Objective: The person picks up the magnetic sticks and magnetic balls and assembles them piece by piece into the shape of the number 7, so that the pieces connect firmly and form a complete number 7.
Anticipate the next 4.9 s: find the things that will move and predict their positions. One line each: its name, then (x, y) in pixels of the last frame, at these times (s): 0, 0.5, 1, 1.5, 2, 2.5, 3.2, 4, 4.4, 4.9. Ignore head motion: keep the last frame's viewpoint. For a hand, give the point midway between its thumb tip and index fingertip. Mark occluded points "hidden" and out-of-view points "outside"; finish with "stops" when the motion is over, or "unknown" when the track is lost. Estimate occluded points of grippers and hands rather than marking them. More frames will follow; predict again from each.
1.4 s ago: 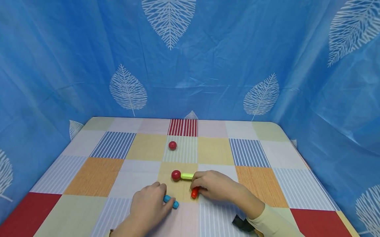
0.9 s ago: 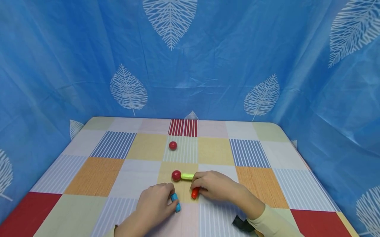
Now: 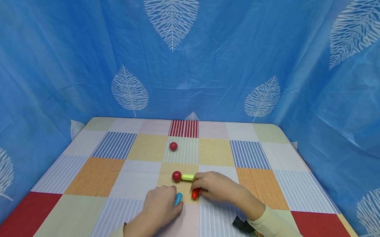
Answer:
blue magnetic stick: (178, 200) (185, 201) (186, 200) (187, 202) (188, 202) (189, 203) (190, 207) stops
red magnetic ball: (173, 146) (173, 146) (173, 146) (173, 146) (173, 146) (173, 146) (173, 146) (173, 146) (170, 151) (166, 156)
left hand: (178, 205) (184, 206) (185, 204) (186, 206) (188, 207) (190, 205) (180, 158) (175, 147) (171, 152) (167, 158)

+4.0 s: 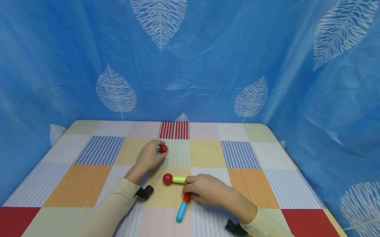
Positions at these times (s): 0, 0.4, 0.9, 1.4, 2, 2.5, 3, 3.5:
red magnetic ball: (163, 149) (160, 154) (156, 159) (152, 171) (152, 185) (158, 202) (165, 218) (173, 225)
left hand: (165, 150) (161, 155) (158, 161) (155, 172) (155, 189) (162, 206) (168, 224) (176, 230)
right hand: (187, 197) (186, 197) (186, 198) (186, 201) (184, 207) (185, 208) (185, 207) (185, 203)

